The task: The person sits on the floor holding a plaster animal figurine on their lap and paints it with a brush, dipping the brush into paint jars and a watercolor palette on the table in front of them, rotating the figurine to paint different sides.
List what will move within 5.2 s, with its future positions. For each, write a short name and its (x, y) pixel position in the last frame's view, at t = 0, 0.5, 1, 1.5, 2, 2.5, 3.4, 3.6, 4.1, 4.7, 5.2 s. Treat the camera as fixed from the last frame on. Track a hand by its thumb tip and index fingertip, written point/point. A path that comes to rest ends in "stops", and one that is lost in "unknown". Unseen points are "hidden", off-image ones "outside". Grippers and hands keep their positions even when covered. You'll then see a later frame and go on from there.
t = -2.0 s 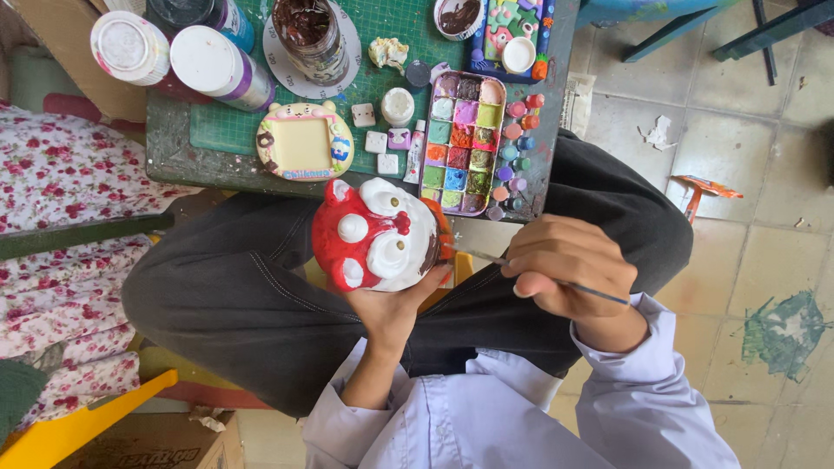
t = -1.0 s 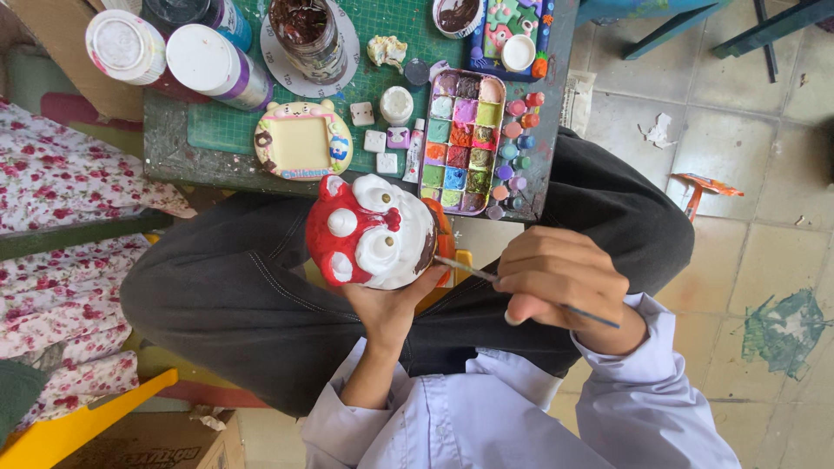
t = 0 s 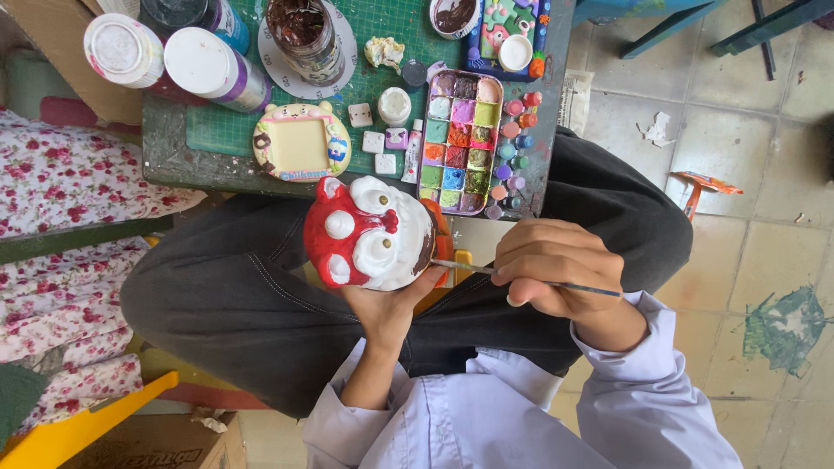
red and white plaster lion figurine: (374, 234) (377, 236) (376, 235) (375, 233) (375, 238) (378, 242) (367, 246) (352, 243) (346, 242) (267, 242) (243, 237)
thin blue-handled paintbrush: (525, 278) (555, 252) (535, 264) (537, 279) (535, 299) (548, 286) (564, 197) (507, 137) (461, 42) (536, 43) (580, 44)
left hand: (436, 268)/(367, 209) (437, 277)/(397, 226) (426, 291)/(386, 226) (422, 293)/(384, 229) (434, 286)/(400, 234) (437, 285)/(390, 233) (426, 274)/(369, 218) (407, 269)/(328, 218) (396, 269)/(336, 217) (340, 254)/(305, 210) (308, 250)/(242, 215)
right hand: (513, 290)/(512, 260) (548, 265)/(541, 239) (517, 287)/(512, 254) (517, 300)/(512, 265) (520, 330)/(515, 285) (533, 305)/(526, 274) (559, 182)/(547, 178) (506, 129)/(502, 128) (472, 47)/(473, 40) (502, 43)/(506, 0) (512, 87)/(522, 41)

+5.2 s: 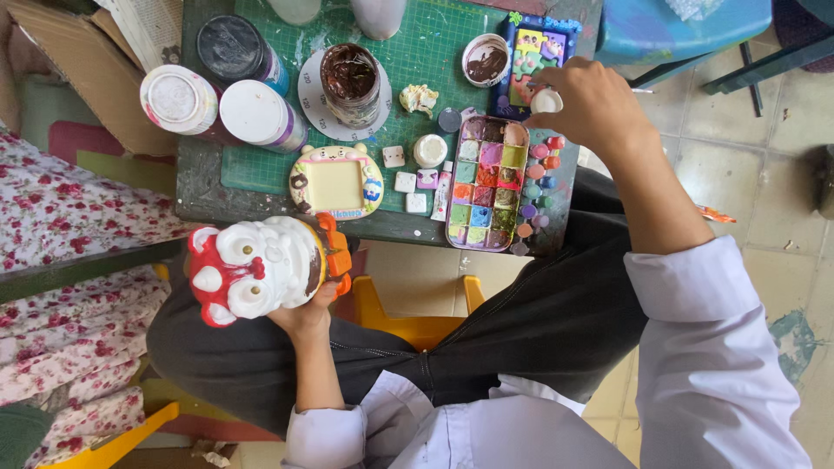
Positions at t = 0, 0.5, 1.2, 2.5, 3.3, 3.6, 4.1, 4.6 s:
red and white plaster lion figurine: (266, 270) (375, 263) (386, 264) (387, 252) (393, 262) (393, 263) (382, 291) (381, 313)
thin blue-handled paintbrush: (593, 89) hidden hidden hidden hidden hidden (484, 223) (487, 245)
small white bottle cap: (546, 102) (452, 125) (433, 146) (430, 144) (424, 149) (425, 150) (452, 201) (451, 246)
small white paint bottle: (430, 152) (430, 152) (430, 152) (430, 152) (430, 152) (423, 157) (429, 220) (431, 265)
left hand: (330, 282)/(264, 247) (420, 309)/(392, 247) (416, 312)/(393, 246) (405, 309)/(391, 225) (410, 318)/(392, 238) (408, 318)/(390, 240) (379, 349)/(355, 231) (388, 369)/(350, 246)
right hand: (528, 126)/(537, 83) (453, 147)/(456, 115) (452, 170)/(425, 133) (446, 157)/(429, 126) (434, 164)/(422, 128) (434, 179)/(411, 118) (456, 232)/(430, 181) (464, 282)/(427, 225)

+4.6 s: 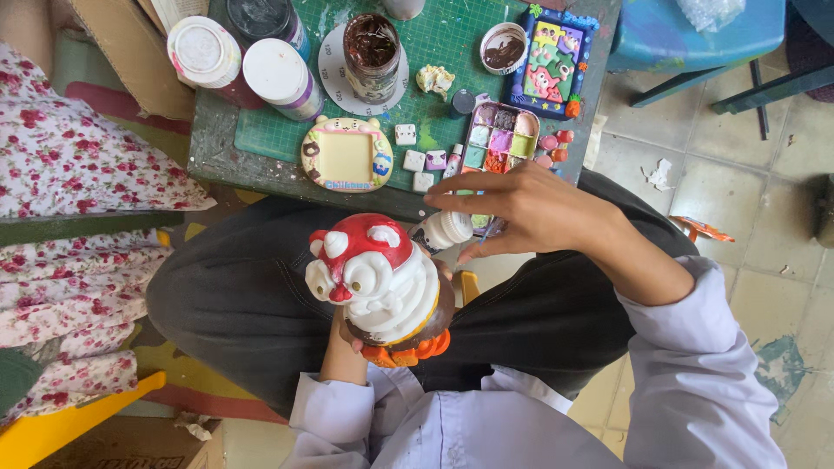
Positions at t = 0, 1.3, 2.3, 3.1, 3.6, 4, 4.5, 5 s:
red and white plaster lion figurine: (380, 285) (392, 284) (388, 282) (388, 279) (397, 283) (382, 262) (377, 248) (377, 242)
thin blue-handled paintbrush: (490, 228) (495, 236) (489, 243) (485, 245) (479, 244) (592, 64) outside (414, 40)
small white bottle cap: (455, 225) (454, 230) (452, 235) (451, 233) (452, 235) (475, 113) (455, 26) (455, 26)
small white paint bottle: (437, 233) (442, 236) (440, 238) (439, 236) (441, 238) (458, 121) (450, 43) (450, 43)
left hand: (383, 339)/(356, 218) (398, 327)/(367, 211) (392, 324)/(374, 205) (390, 325)/(380, 205) (391, 325)/(389, 205) (371, 330)/(399, 223) (376, 313)/(385, 220) (373, 300)/(381, 221)
right hand: (465, 263)/(434, 203) (461, 256)/(455, 213) (470, 256)/(451, 215) (464, 259)/(449, 213) (454, 263)/(467, 225) (485, 144)/(484, 94) (437, 18)/outside (373, 36)/(392, 35)

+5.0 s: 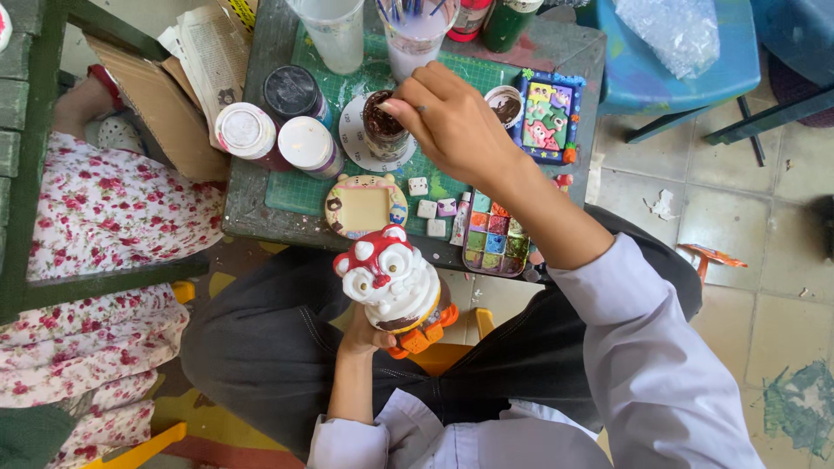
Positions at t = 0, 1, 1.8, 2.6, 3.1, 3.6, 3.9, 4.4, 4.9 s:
red and white plaster lion figurine: (394, 284) (406, 275) (442, 271) (453, 290) (445, 296) (440, 303) stops
thin blue-handled paintbrush: (424, 109) (514, 95) (601, 281) (650, 330) (645, 351) (639, 353) (643, 342) (639, 359) (633, 367)
left hand: (393, 342)/(396, 264) (398, 319)/(408, 253) (457, 319)/(440, 267) (473, 356)/(450, 274) (487, 357)/(435, 265) (486, 356)/(444, 269) (484, 357)/(452, 274) stops
right hand: (389, 109)/(404, 106) (530, 68)/(506, 97) (653, 285)/(619, 282) (699, 339)/(651, 332) (678, 372)/(632, 345) (670, 377)/(627, 343) (669, 364)/(627, 334) (661, 381)/(618, 344) (649, 395)/(606, 350)

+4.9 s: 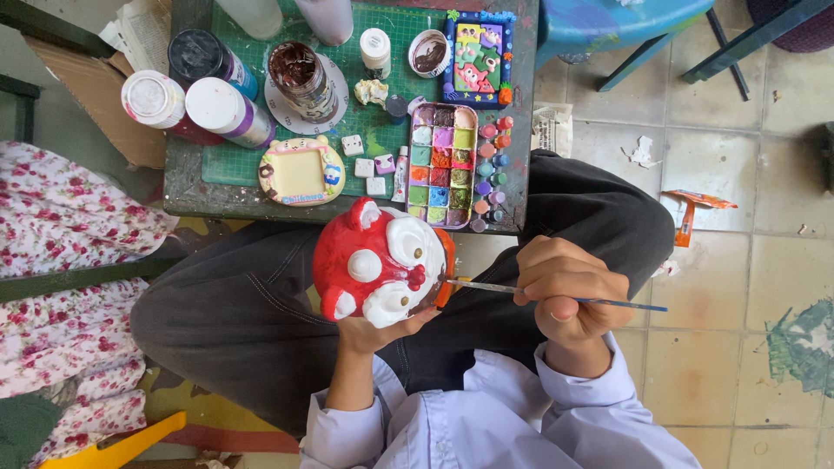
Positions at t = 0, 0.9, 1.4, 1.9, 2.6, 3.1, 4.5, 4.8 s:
thin blue-handled paintbrush: (554, 294) (553, 283) (549, 301) (547, 297) (566, 281) (561, 270) (556, 263) (553, 263)
left hand: (432, 312)/(393, 236) (438, 313)/(407, 245) (433, 315)/(403, 242) (434, 313)/(410, 246) (428, 316)/(389, 247) (433, 313)/(382, 231) (421, 302)/(406, 238) (433, 312)/(391, 230)
right hand: (564, 318)/(533, 284) (557, 304)/(529, 277) (554, 315)/(524, 288) (549, 311)/(522, 284) (574, 298)/(548, 272) (568, 281)/(542, 261) (559, 267)/(534, 252) (556, 265)/(533, 251)

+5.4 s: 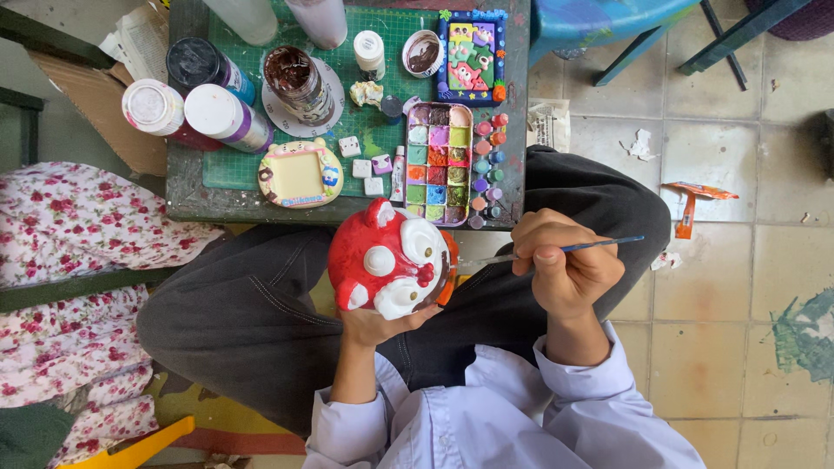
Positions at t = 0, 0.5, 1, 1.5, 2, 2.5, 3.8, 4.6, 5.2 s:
thin blue-handled paintbrush: (547, 251) (545, 247) (540, 244) (540, 251) (539, 242) (533, 272) (503, 316) (532, 267) (517, 273)
left hand: (441, 310)/(408, 231) (434, 313)/(393, 225) (435, 316)/(409, 234) (437, 313)/(421, 245) (435, 312)/(412, 235) (395, 306)/(388, 241) (416, 304)/(384, 239) (401, 310)/(389, 243) (402, 312)/(393, 244)
right hand: (547, 247)/(528, 241) (542, 243)/(529, 238) (535, 238)/(524, 237) (534, 246)/(522, 243) (538, 234)/(527, 233) (542, 276)/(517, 264) (466, 335)/(479, 300) (520, 267)/(514, 254) (490, 274)/(492, 261)

